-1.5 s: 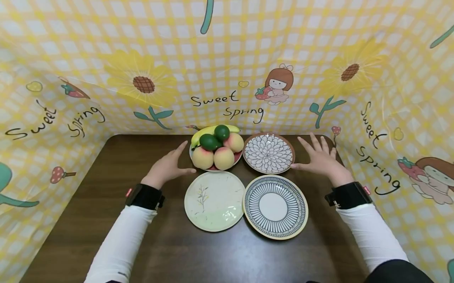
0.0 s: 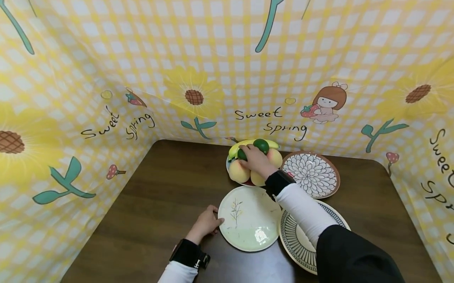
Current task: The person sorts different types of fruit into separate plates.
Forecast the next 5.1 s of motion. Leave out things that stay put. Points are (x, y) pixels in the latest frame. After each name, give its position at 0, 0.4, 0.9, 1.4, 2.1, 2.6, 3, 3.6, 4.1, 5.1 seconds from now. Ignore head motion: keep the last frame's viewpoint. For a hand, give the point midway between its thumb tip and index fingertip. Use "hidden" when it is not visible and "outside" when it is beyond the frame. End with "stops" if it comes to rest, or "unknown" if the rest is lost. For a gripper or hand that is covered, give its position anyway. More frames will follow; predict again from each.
green lime: (243, 154) (245, 151) (251, 173) (249, 197) (249, 199) (250, 204) stops
green lime: (261, 146) (261, 146) (261, 146) (261, 146) (261, 146) (261, 146) (258, 145) (257, 145) (258, 156) (262, 198)
right hand: (232, 153) (234, 150) (240, 171) (238, 197) (238, 198) (242, 142) (247, 144) (247, 144) (248, 155) (252, 198)

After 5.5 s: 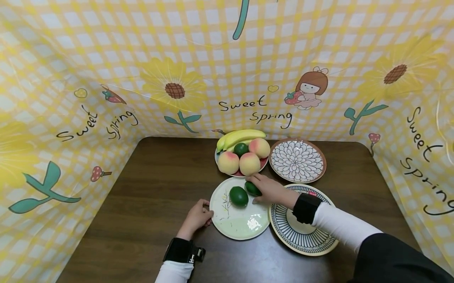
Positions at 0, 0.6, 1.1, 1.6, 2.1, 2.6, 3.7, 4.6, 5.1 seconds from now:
green lime: (241, 149) (241, 149) (241, 149) (240, 150) (238, 151) (246, 139) (257, 207) (267, 220) (267, 220)
right hand: (242, 189) (245, 174) (229, 140) (230, 153) (228, 152) (236, 137) (246, 207) (289, 190) (331, 216)

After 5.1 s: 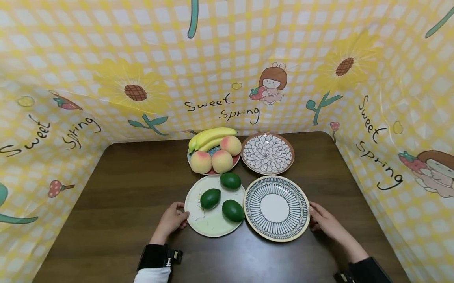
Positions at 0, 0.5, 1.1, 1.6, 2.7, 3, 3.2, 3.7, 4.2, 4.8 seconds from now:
peach: (201, 162) (201, 162) (204, 163) (205, 162) (292, 195) (295, 202) (295, 202) (290, 199) stops
left hand: (180, 209) (178, 184) (205, 161) (204, 162) (288, 195) (292, 202) (294, 202) (269, 167) (216, 152) (219, 159)

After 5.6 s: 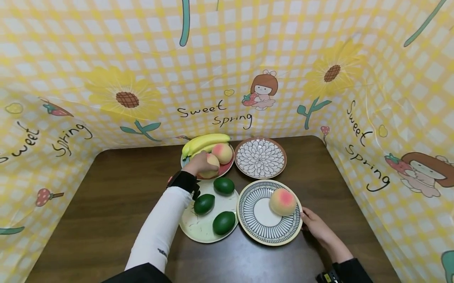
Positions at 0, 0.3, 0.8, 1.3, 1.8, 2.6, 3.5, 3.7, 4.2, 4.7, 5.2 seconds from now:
peach: (210, 166) (234, 170) (276, 228) (277, 227) (273, 226) stops
peach: (223, 153) (223, 153) (223, 153) (223, 153) (223, 153) (223, 154) (224, 155) (224, 154) (242, 166) (254, 201) (253, 209)
left hand: (208, 162) (231, 169) (271, 228) (273, 226) (270, 196) (220, 148) (221, 151) (222, 150) (240, 167) (252, 200) (252, 209)

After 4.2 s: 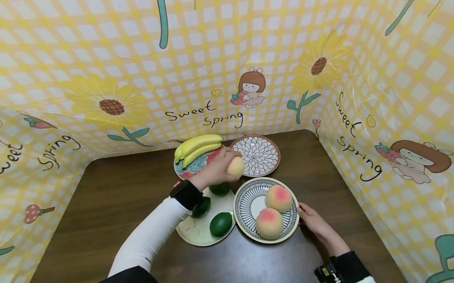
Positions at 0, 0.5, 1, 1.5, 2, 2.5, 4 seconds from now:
peach: (235, 166) (249, 200) (249, 208) stops
left hand: (233, 167) (247, 200) (247, 209) (247, 211) (228, 152) (185, 142) (200, 136)
right hand: (287, 205) (287, 205) (287, 204) (286, 205) (290, 171) (269, 160) (268, 159)

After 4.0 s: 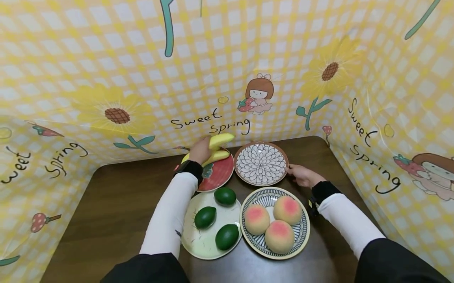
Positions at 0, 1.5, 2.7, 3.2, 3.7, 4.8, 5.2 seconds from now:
yellow banana: (212, 142) (274, 162) stops
yellow banana: (211, 156) (211, 156) (211, 156) (211, 156) (211, 160) (258, 149) (260, 159)
left hand: (205, 142) (265, 169) (223, 143) (200, 160) (200, 162) (247, 157) (251, 166)

